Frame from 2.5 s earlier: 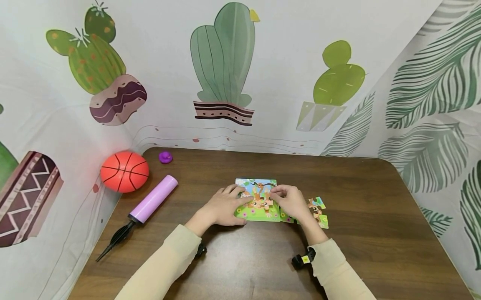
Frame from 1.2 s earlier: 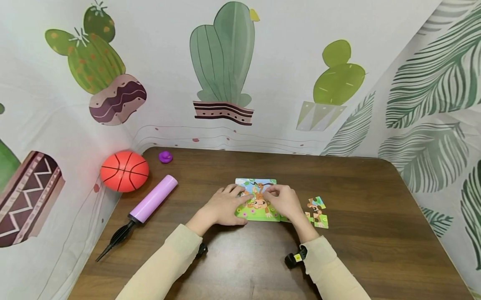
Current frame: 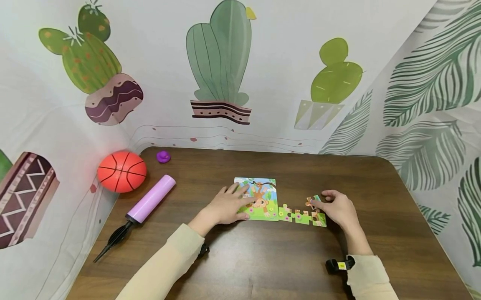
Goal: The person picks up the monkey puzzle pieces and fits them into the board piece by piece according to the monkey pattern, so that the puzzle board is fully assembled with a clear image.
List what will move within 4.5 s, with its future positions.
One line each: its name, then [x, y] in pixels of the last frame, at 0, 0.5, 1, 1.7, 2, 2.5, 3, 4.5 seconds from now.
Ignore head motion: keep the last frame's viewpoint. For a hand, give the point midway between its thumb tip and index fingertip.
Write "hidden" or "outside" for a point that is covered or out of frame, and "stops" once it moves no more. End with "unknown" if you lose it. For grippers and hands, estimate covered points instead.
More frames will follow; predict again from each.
blue and green puzzle edge piece: [314, 202] [315, 202] [315, 201] [315, 200] [317, 199] [315, 200] [309, 197] [271, 195]
right hand: [318, 198] [316, 202] [316, 202] [316, 201] [317, 201] [320, 198] [315, 192] [275, 196]

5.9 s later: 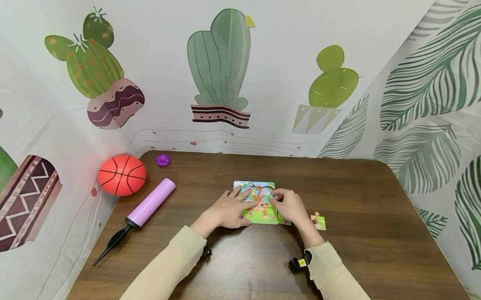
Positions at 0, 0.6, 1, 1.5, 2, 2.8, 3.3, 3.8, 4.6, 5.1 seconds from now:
green flowered puzzle corner piece: [282, 218] [282, 218] [282, 218] [285, 216] [285, 216] [284, 215] [282, 217] [276, 214] [247, 208] [241, 207]
left hand: [257, 213] [260, 213] [263, 212] [266, 212] [266, 206] [242, 208] stops
right hand: [271, 198] [273, 199] [285, 204] [285, 215] [285, 217] [284, 215] [285, 213] [279, 210] [252, 206] [246, 205]

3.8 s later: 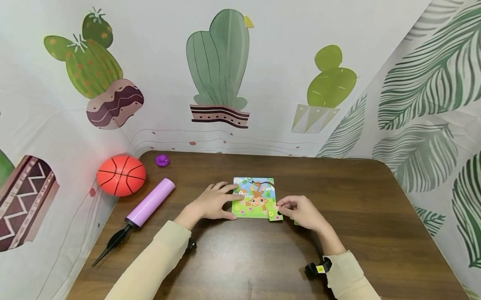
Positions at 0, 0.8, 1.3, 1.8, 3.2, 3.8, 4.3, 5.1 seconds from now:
green flowered puzzle corner piece: [275, 213] [246, 207] [240, 207] [239, 207] [239, 212] stops
left hand: [241, 208] [241, 208] [241, 208] [242, 207] [241, 213] [239, 216] stops
right hand: [279, 210] [252, 206] [246, 204] [245, 204] [303, 209] [302, 221] [303, 222] [298, 218]

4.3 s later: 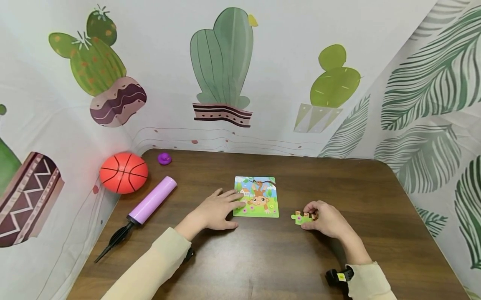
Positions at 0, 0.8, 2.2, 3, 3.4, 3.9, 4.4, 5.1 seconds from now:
green puzzle edge piece with pink flower: [302, 218] [296, 218] [257, 207] [254, 207] [254, 208] [256, 212] stops
left hand: [243, 215] [243, 217] [243, 217] [243, 218] [243, 218] [246, 219] [252, 218] [255, 216]
right hand: [304, 222] [300, 217] [263, 204] [259, 203] [260, 204] [268, 203] [294, 210] [317, 222]

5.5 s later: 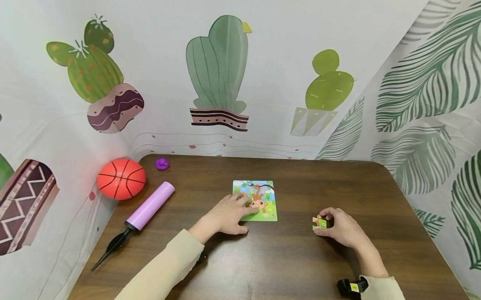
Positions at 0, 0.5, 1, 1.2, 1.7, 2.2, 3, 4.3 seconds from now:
green and orange puzzle corner piece: [319, 223] [319, 223] [316, 221] [313, 219] [295, 215] [276, 211] [268, 210] [269, 213]
right hand: [318, 225] [317, 224] [317, 219] [317, 216] [300, 212] [281, 207] [274, 207] [272, 208]

